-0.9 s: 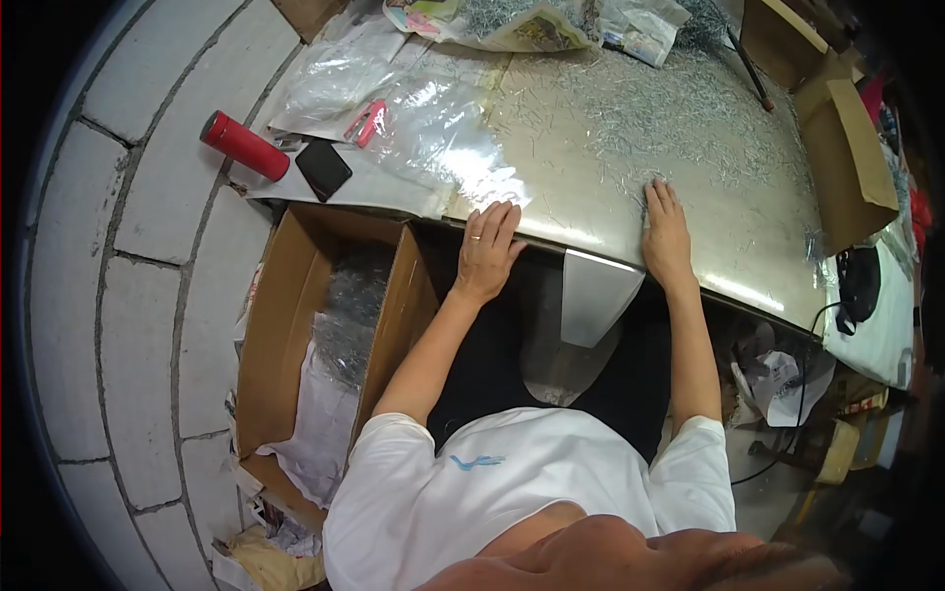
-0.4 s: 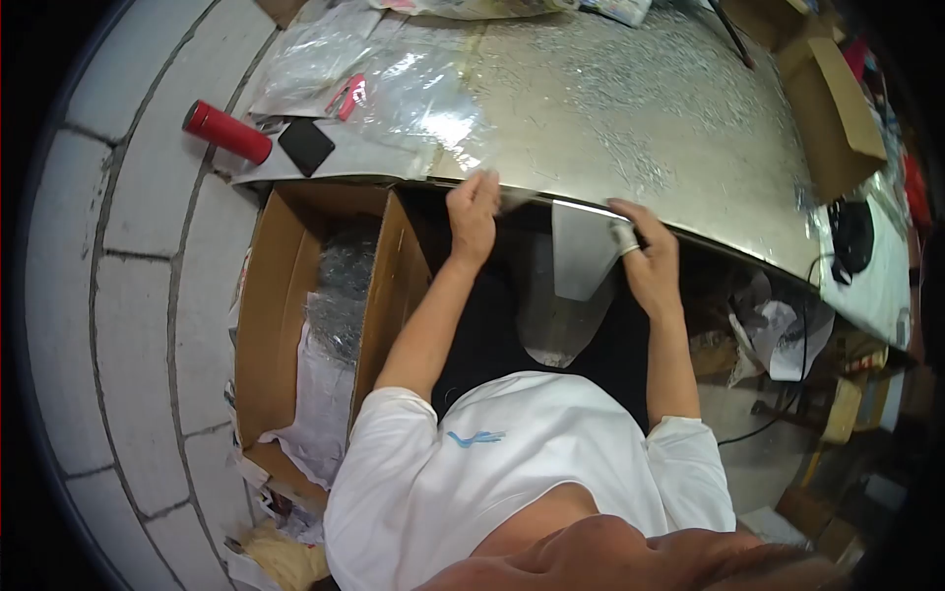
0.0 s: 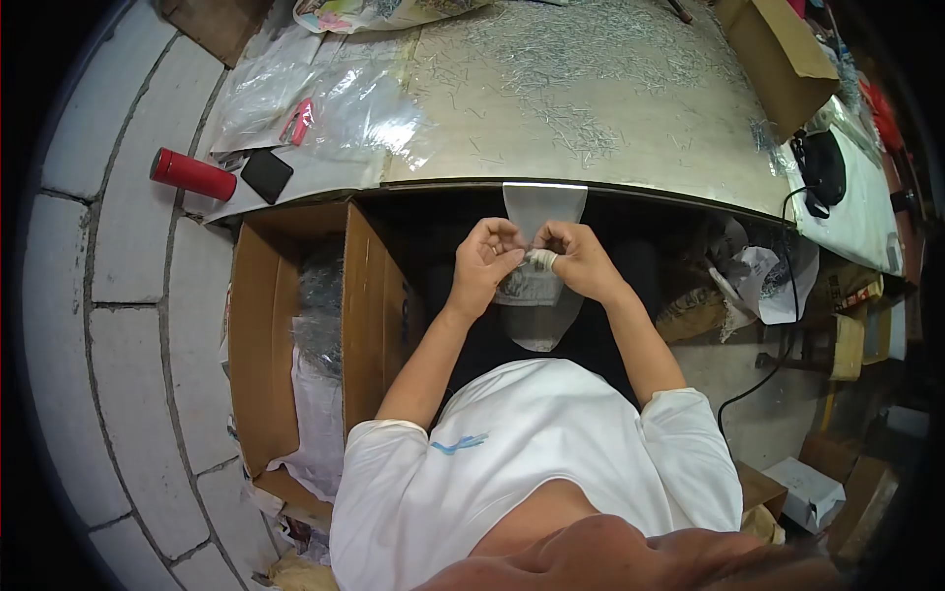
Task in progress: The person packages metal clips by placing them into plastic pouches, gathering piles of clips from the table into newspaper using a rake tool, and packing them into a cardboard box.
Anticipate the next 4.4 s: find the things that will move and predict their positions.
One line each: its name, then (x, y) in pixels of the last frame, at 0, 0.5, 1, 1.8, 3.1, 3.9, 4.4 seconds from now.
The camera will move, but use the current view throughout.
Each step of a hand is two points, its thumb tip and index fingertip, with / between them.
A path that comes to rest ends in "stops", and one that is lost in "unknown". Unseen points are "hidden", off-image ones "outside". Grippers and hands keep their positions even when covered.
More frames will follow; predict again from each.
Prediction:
clear plastic pouch: (529, 281) (533, 322) (540, 318) (536, 313) (539, 321) (538, 288) (542, 305)
small bunch of metal clips: (585, 139) (585, 139) (585, 139) (585, 139) (585, 139) (540, 167) (543, 288)
left hand: (519, 241)/(519, 240) (524, 289)/(524, 291) (526, 282)/(530, 277) (523, 296)/(520, 291) (526, 303)/(523, 302) (482, 250)/(518, 266) (518, 267)/(555, 266)
right hand: (533, 252)/(538, 249) (542, 309)/(543, 309) (545, 300)/(540, 296) (726, 181)/(738, 171) (561, 306)/(557, 302) (560, 185)/(553, 153) (582, 262)/(569, 242)

